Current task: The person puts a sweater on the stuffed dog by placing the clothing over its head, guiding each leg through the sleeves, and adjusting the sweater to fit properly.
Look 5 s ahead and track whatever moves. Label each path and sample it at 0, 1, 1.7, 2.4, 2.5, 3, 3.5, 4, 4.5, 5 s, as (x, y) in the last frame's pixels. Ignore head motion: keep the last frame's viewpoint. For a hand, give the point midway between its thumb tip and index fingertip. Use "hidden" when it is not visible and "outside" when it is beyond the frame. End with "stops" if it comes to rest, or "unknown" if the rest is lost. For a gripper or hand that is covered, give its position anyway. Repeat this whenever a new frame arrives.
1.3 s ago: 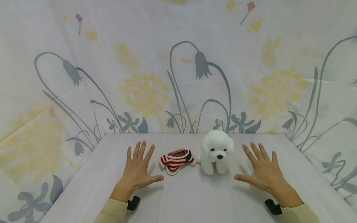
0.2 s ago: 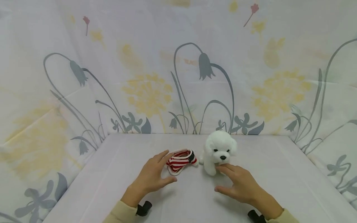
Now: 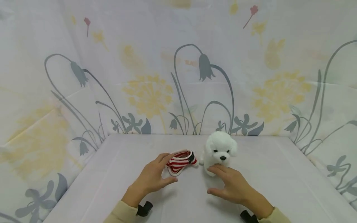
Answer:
red and white striped sweater: (181, 162) (179, 163) (183, 172) (206, 153) (210, 150) (222, 139) (223, 139) (224, 135) (223, 131) (221, 130)
left hand: (178, 166) (179, 168) (182, 169) (204, 151) (209, 148) (220, 138) (218, 144) (218, 146) (218, 143) (216, 143)
right hand: (208, 179) (183, 165) (193, 170) (216, 152) (220, 148) (233, 135) (234, 135) (231, 148) (231, 144) (232, 142)

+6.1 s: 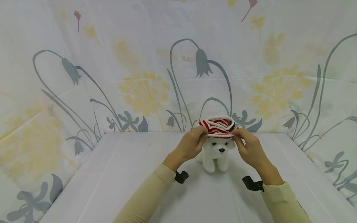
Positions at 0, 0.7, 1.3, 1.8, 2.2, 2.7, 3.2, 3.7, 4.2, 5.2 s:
red and white striped sweater: (218, 128) (218, 136) (214, 136) (205, 136) (205, 138) (205, 142) (207, 143) (207, 147) (207, 149) (211, 148)
white stuffed dog: (216, 152) (218, 154) (215, 155) (208, 160) (209, 161) (209, 163) (208, 162) (208, 162) (207, 162) (205, 160)
left hand: (208, 136) (216, 145) (211, 140) (203, 141) (205, 144) (206, 147) (205, 144) (204, 146) (204, 149) (203, 152)
right hand: (233, 136) (233, 138) (224, 144) (217, 144) (213, 146) (215, 152) (214, 148) (214, 150) (214, 150) (210, 148)

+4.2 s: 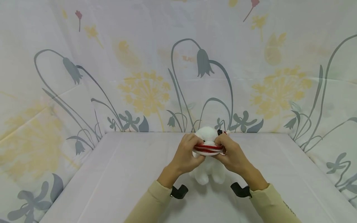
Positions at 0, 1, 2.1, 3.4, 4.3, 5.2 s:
red and white striped sweater: (208, 149) (212, 148) (211, 152) (209, 161) (204, 165) (199, 164)
white stuffed dog: (209, 162) (206, 161) (200, 159) (201, 164) (199, 163) (197, 167)
left hand: (205, 149) (204, 152) (203, 144) (200, 156) (197, 156) (191, 151)
right hand: (215, 150) (211, 149) (206, 157) (208, 158) (207, 160) (208, 162)

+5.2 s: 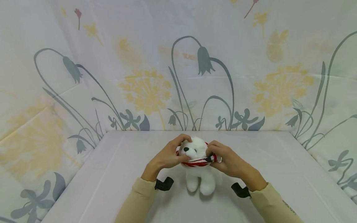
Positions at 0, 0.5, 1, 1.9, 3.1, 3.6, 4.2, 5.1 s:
red and white striped sweater: (200, 162) (203, 159) (193, 152) (211, 163) (207, 148) (211, 152) (212, 155) (220, 155)
white stuffed dog: (199, 166) (201, 163) (208, 162) (216, 157) (216, 162) (220, 165) (224, 167) (229, 168)
left hand: (192, 149) (194, 146) (203, 149) (201, 155) (207, 156) (212, 159) (214, 162) (219, 160)
right hand: (209, 160) (213, 158) (207, 151) (221, 143) (213, 147) (217, 148) (217, 150) (219, 156)

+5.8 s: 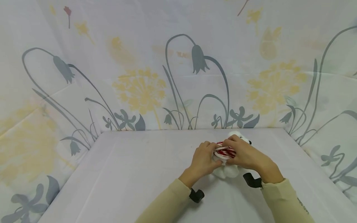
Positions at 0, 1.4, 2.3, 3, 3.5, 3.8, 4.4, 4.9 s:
red and white striped sweater: (224, 152) (203, 158) (199, 155) (199, 158) (201, 156) stops
white stuffed dog: (228, 167) (206, 171) (202, 169) stops
left hand: (221, 154) (203, 157) (197, 157) stops
right hand: (225, 154) (205, 159) (203, 156) (205, 157) (205, 155) (204, 157) (206, 152) (205, 157)

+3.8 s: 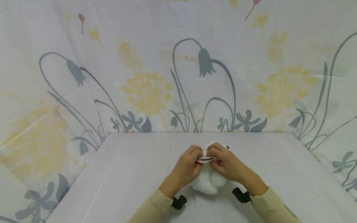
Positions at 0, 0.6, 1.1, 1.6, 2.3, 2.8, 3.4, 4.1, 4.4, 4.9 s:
red and white striped sweater: (206, 159) (207, 156) (207, 158) (207, 160) (212, 164) (209, 164) (205, 149) (204, 147) (205, 149) (205, 151)
white stuffed dog: (208, 173) (209, 171) (208, 173) (208, 174) (208, 174) (207, 173) (198, 161) (199, 160) (201, 159) (200, 164)
left hand: (203, 158) (205, 157) (202, 157) (202, 161) (202, 164) (204, 155) (188, 145) (198, 151) (202, 154) (203, 156)
right hand: (210, 159) (212, 155) (211, 160) (214, 158) (216, 153) (209, 154) (219, 148) (209, 153) (209, 153) (206, 152)

